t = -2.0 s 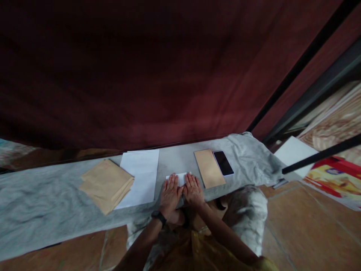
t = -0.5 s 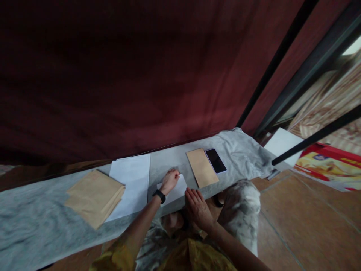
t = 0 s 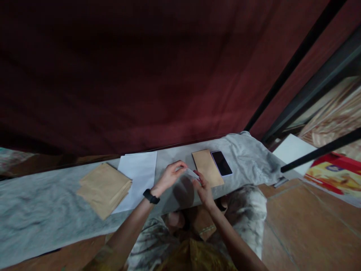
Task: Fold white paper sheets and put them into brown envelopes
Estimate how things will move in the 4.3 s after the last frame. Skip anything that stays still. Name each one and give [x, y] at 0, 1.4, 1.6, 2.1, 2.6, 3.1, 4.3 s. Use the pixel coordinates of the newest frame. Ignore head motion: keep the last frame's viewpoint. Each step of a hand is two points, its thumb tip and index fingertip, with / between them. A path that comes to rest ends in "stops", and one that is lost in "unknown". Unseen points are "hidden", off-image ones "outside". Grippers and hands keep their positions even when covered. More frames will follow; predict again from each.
folded white paper sheet: [190, 173] [180, 181] stops
left hand: [186, 169]/[187, 170] [175, 182]/[174, 177] [171, 183]/[166, 174] [181, 191]/[180, 179] [184, 192]/[185, 180] [180, 191]/[178, 179] [174, 183]/[175, 175]
right hand: [194, 180]/[194, 171] [186, 190]/[185, 180] [185, 191]/[185, 181] [188, 189]/[187, 180] [183, 184]/[183, 175] [184, 186]/[188, 174] [188, 196]/[189, 183]

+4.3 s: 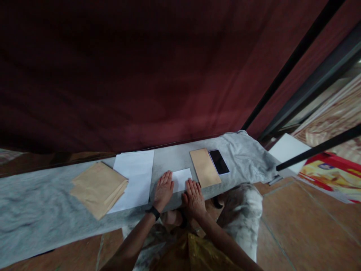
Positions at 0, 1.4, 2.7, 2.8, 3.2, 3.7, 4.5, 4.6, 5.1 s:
left hand: [172, 182]/[172, 174] [170, 180]/[171, 176] [174, 186]/[171, 175] [175, 186]/[171, 175] [175, 186]/[171, 174] [189, 181]/[190, 171] [179, 172]/[181, 173] [179, 170]/[180, 170] [173, 190]/[178, 186]
right hand: [185, 195]/[187, 183] [182, 183]/[178, 186] [181, 182]/[184, 171] [181, 182]/[185, 171] [182, 194]/[183, 181] [182, 198]/[181, 187] [182, 197]/[181, 185] [183, 197]/[183, 186] [192, 198]/[187, 191]

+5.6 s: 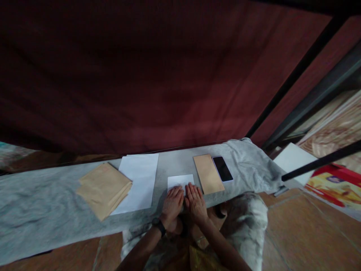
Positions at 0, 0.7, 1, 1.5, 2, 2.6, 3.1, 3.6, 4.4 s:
left hand: [182, 195]/[185, 192] [177, 191]/[180, 180] [177, 189]/[176, 179] [183, 189]/[180, 179] [177, 190]/[173, 179] [185, 190]/[184, 180] [177, 190]/[177, 179] [177, 186]/[174, 177] [183, 187]/[183, 176]
right hand: [187, 198]/[186, 186] [182, 189]/[182, 180] [185, 191]/[188, 179] [186, 190]/[189, 179] [188, 201]/[191, 187] [189, 203]/[190, 190] [183, 189]/[186, 178] [185, 190]/[190, 178] [185, 199]/[187, 187]

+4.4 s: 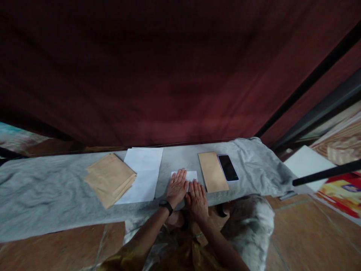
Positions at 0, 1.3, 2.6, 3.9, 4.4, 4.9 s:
folded white paper sheet: [184, 181] [183, 175] [184, 178] [184, 181] [192, 176] [189, 180]
left hand: [186, 183]/[187, 172] [182, 181]/[186, 180] [181, 181]/[178, 170] [177, 175]/[176, 175] [184, 179]/[181, 174] [176, 182]/[176, 170]
right hand: [188, 196]/[190, 184] [199, 194]/[202, 182] [186, 183]/[191, 173] [186, 193]/[191, 179] [191, 181]/[184, 182] [191, 186]/[187, 184]

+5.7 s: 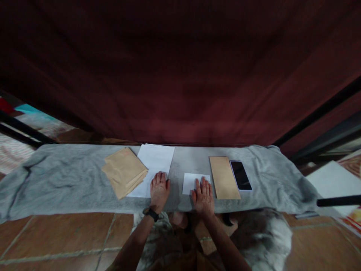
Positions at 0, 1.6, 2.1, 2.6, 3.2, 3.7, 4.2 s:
brown envelope: [126, 169] [124, 165] hidden hidden [172, 204] [171, 192] [178, 195]
left hand: [167, 182]/[165, 174] [132, 173]/[116, 177] unknown
right hand: [194, 192]/[197, 180] [194, 192]/[197, 181] [194, 192]/[198, 181] [195, 192]/[198, 181] [192, 200]/[189, 193] [197, 199]/[194, 199] [198, 201]/[197, 201]

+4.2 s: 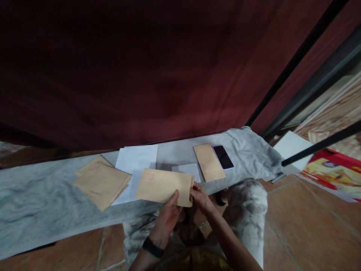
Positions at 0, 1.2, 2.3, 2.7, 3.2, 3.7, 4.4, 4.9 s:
brown envelope: [165, 187] [177, 195] [176, 194] [180, 196] [186, 200] [183, 199] [158, 190] [157, 191]
left hand: [178, 191]/[178, 187] [182, 208]/[188, 183] [189, 204]/[190, 181] [190, 207]/[193, 185] [180, 209]/[185, 185] [183, 211]/[189, 187] [160, 197]/[159, 177] [158, 200]/[156, 178]
right hand: [186, 188]/[186, 188] [196, 190]/[194, 190] [207, 191]/[202, 190] [198, 192]/[195, 192] [203, 192]/[198, 195] [196, 189]/[192, 193] [191, 178]/[196, 169] [198, 174]/[198, 174]

